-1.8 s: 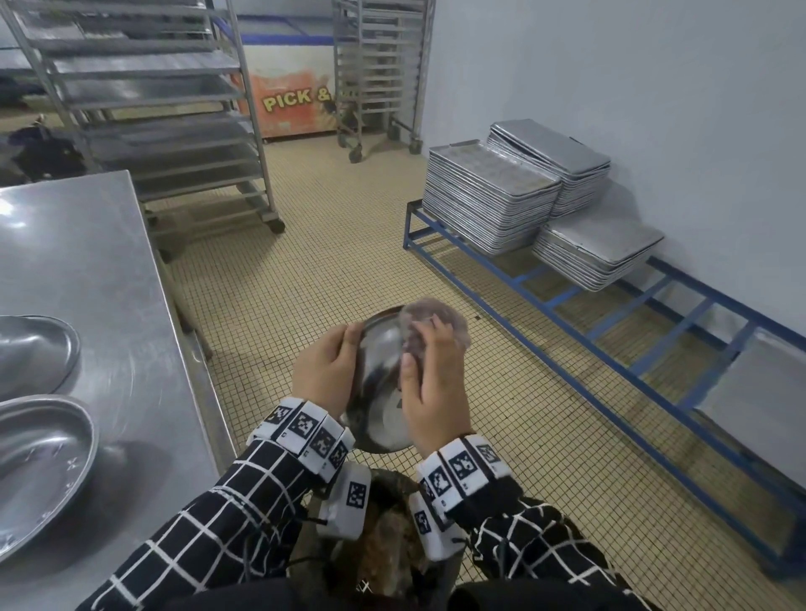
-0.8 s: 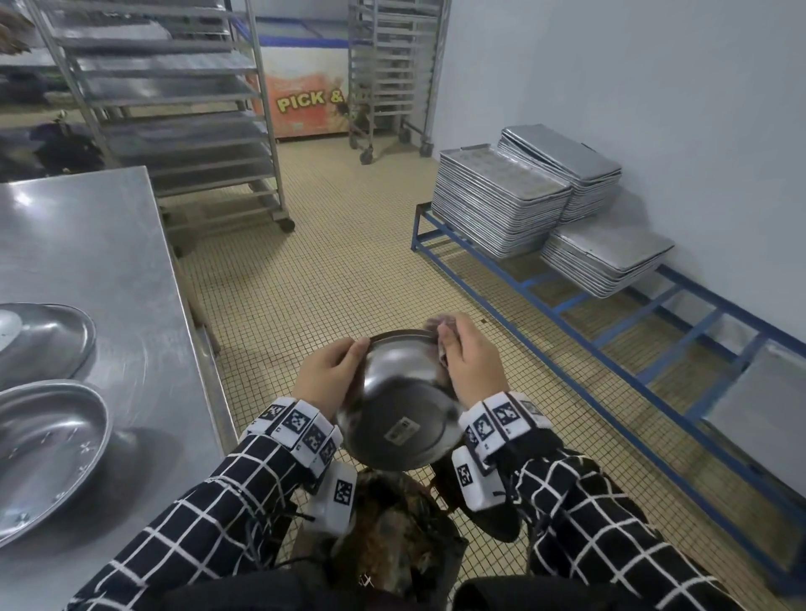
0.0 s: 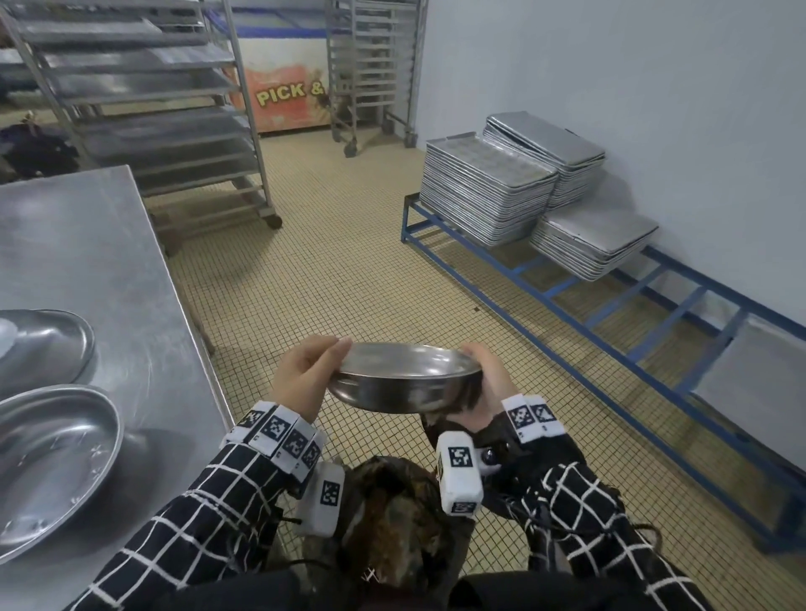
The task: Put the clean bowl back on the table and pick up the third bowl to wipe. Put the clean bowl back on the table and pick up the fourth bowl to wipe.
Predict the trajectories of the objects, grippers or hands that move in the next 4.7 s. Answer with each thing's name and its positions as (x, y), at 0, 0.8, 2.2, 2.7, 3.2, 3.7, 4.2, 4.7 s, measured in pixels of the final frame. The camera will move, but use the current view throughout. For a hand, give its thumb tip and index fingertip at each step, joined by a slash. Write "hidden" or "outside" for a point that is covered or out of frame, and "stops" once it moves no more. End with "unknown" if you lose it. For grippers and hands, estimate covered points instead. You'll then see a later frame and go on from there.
steel bowl with barcode label: (405, 377) (306, 418) hidden outside hidden hidden hidden hidden
gray-brown wiping cloth: (451, 413) (395, 507) outside outside outside outside outside outside
left hand: (344, 337)/(349, 361) (201, 439)/(210, 426) unknown
right hand: (461, 351)/(440, 360) (380, 432)/(382, 421) outside outside outside outside outside outside

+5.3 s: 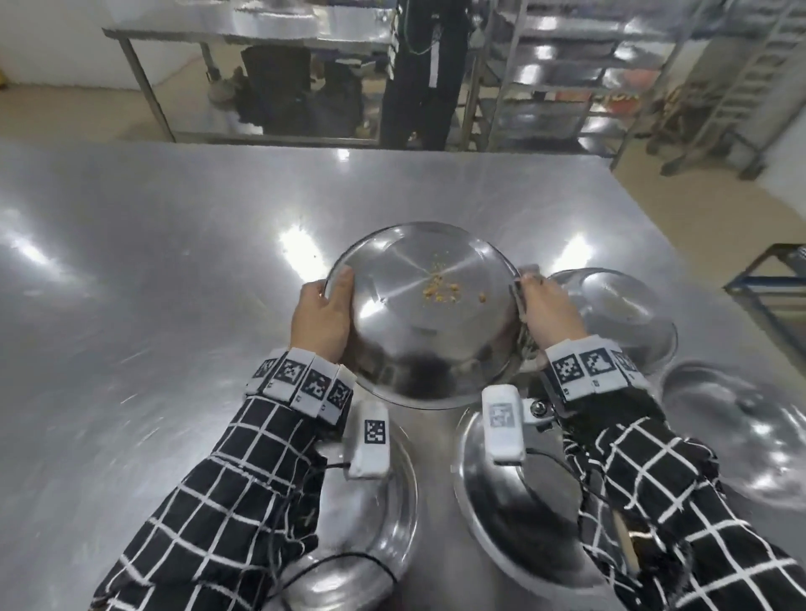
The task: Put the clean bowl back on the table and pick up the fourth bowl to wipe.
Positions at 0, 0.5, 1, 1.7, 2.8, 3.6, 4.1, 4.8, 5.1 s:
steel bowl with round sticker: (427, 315) (710, 399) outside outside outside outside outside outside outside
gray-brown wiping cloth: (524, 315) outside outside outside outside outside outside outside outside
left hand: (345, 264)/(337, 282) (676, 320)/(622, 329) outside outside outside outside outside outside outside
right hand: (532, 270)/(515, 290) outside outside outside outside outside outside outside outside

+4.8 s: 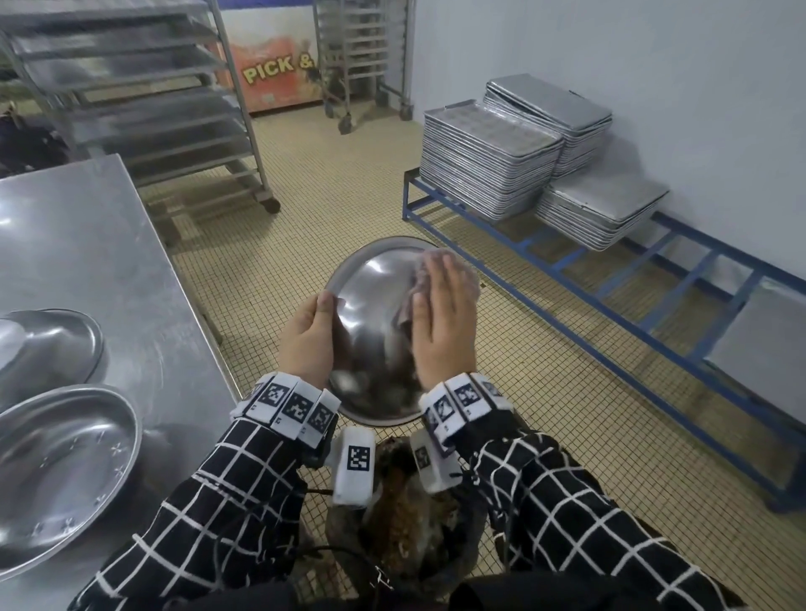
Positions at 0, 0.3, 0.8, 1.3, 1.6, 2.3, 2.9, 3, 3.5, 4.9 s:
steel bowl with round sticker: (388, 330) (381, 341) (381, 334) (392, 318) (401, 326) (404, 378) (401, 347) (398, 346) (403, 346) (405, 355)
gray-brown wiping cloth: (441, 275) (451, 326) (446, 313) (451, 250) (484, 311) (424, 309) (458, 329) (437, 291) (470, 320) (465, 337)
left hand: (328, 289)/(350, 303) (325, 290)/(339, 311) (328, 283)/(336, 311) (346, 270)/(349, 305) (327, 285)/(344, 306) (382, 320)/(381, 343) (346, 292)/(364, 316) (358, 292)/(373, 319) (337, 294)/(357, 319) (348, 301)/(359, 329)
right hand: (421, 293)/(432, 259) (447, 322)/(444, 298) (451, 309)/(442, 302) (426, 289)/(437, 250) (491, 303)/(482, 289) (422, 317)/(420, 303) (464, 316)/(460, 299) (420, 318)/(419, 290) (478, 309)/(471, 299) (471, 324)/(466, 309)

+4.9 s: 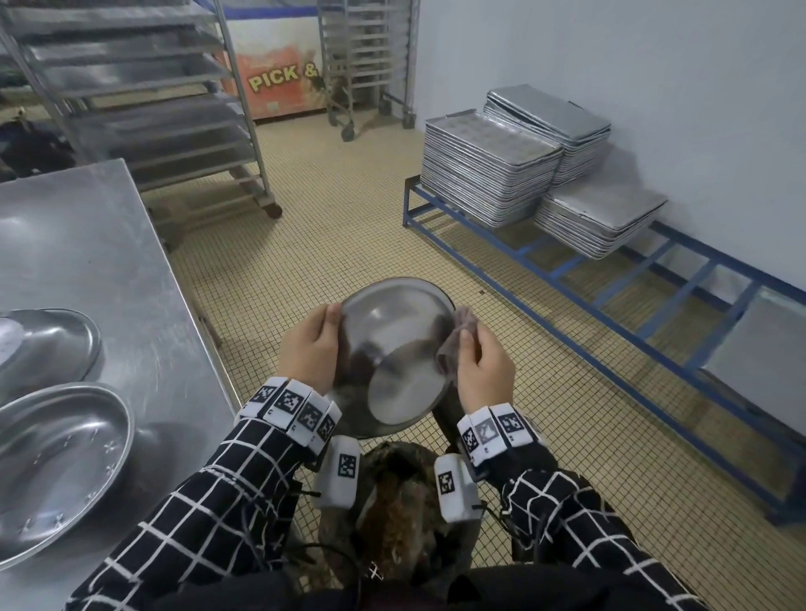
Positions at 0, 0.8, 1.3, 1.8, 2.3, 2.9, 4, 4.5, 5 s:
steel bowl with round sticker: (394, 357) (401, 354) (399, 385) (396, 356) (397, 333) (413, 342) (401, 343) (400, 333) (407, 349)
gray-brown wiping cloth: (455, 340) (479, 333) (416, 313) (468, 316) (426, 260) (497, 300) (464, 311) (467, 295) (466, 368)
left hand: (339, 303)/(349, 330) (329, 300)/(342, 324) (378, 318)/(379, 339) (333, 299)/(351, 320) (347, 277)/(366, 302) (341, 298)/(352, 305) (335, 292)/(354, 322) (334, 284)/(357, 312) (343, 301)/(343, 334)
right hand: (460, 327)/(456, 313) (486, 320)/(474, 319) (415, 313)/(411, 308) (467, 321)/(459, 315) (384, 305)/(398, 264) (498, 294)/(485, 290) (463, 307)/(458, 300) (468, 294)/(467, 285) (479, 321)/(454, 348)

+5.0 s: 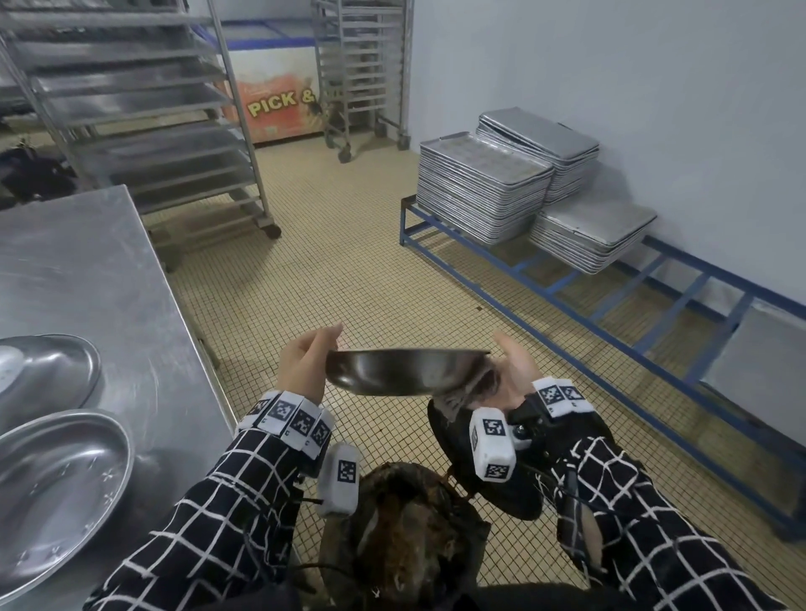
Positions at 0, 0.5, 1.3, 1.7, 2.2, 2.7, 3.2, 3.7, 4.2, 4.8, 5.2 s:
steel bowl with round sticker: (407, 370) (395, 318) (401, 338) (411, 311) (389, 299) (396, 276) (410, 269) (378, 262) (372, 263) (383, 277) (370, 262)
gray-brown wiping cloth: (466, 388) (452, 355) (431, 304) (362, 336) (442, 293) (391, 350) (372, 334) (372, 339) (439, 320) (470, 327) (438, 368)
left hand: (343, 325)/(344, 357) (349, 342)/(344, 342) (348, 328)/(352, 347) (342, 315)/(349, 331) (337, 329)/(342, 321) (351, 327)/(354, 326) (355, 308)/(356, 304) (329, 297)/(315, 284) (328, 302)/(317, 296) (350, 326)/(324, 304) (386, 345)/(376, 333)
right hand: (477, 341)/(453, 367) (467, 351)/(469, 342) (434, 319)/(431, 294) (374, 365)/(364, 355) (446, 299)/(443, 280) (404, 368)/(393, 356) (370, 359)/(364, 321) (366, 360)/(363, 332) (430, 333)/(447, 298) (449, 316)/(456, 310) (441, 322)/(444, 314)

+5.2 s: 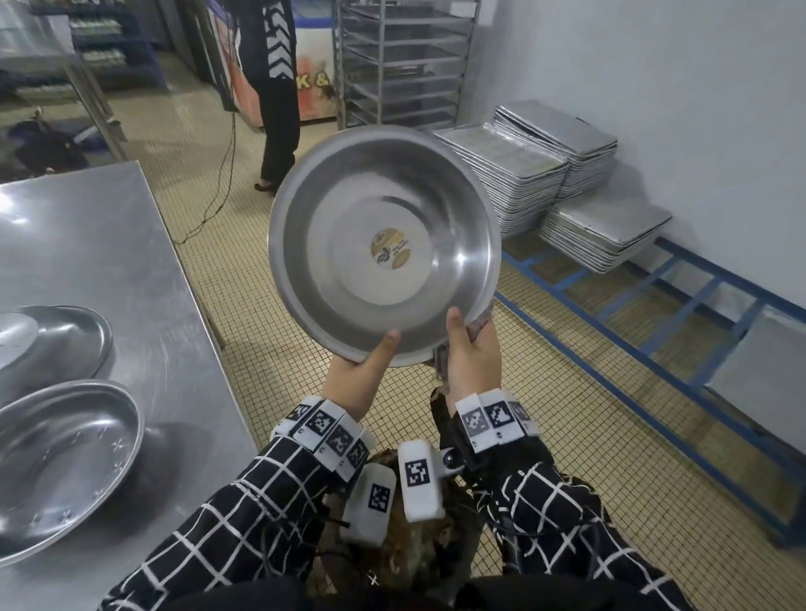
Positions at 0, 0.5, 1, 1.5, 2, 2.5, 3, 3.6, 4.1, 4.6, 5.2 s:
steel bowl with round sticker: (384, 246) (358, 270) (382, 279) (383, 267) (387, 248) (391, 276) (390, 281) (368, 253) (351, 279) (376, 287) (376, 265)
gray-brown wiping cloth: (447, 355) (437, 339) (389, 335) (409, 330) (417, 327) (491, 300) (440, 378) (412, 378) (436, 323) (409, 327) (399, 338)
left hand: (397, 330)/(388, 317) (329, 306)/(326, 305) (327, 293)/(338, 302) (329, 287)/(340, 290) (334, 280)/(339, 279) (326, 288)/(333, 300) (334, 297)/(324, 281) (351, 316)/(351, 316) (308, 300)/(315, 316) (316, 287)/(333, 310) (315, 276)/(334, 298)
right hand: (453, 310)/(455, 302) (442, 320)/(436, 324) (368, 367)/(363, 330) (386, 353)/(376, 331) (400, 350)/(400, 316) (471, 283)/(477, 282) (451, 329)/(458, 325) (433, 326)/(424, 342) (431, 306)/(430, 295) (389, 364)/(388, 333) (384, 364)/(381, 342)

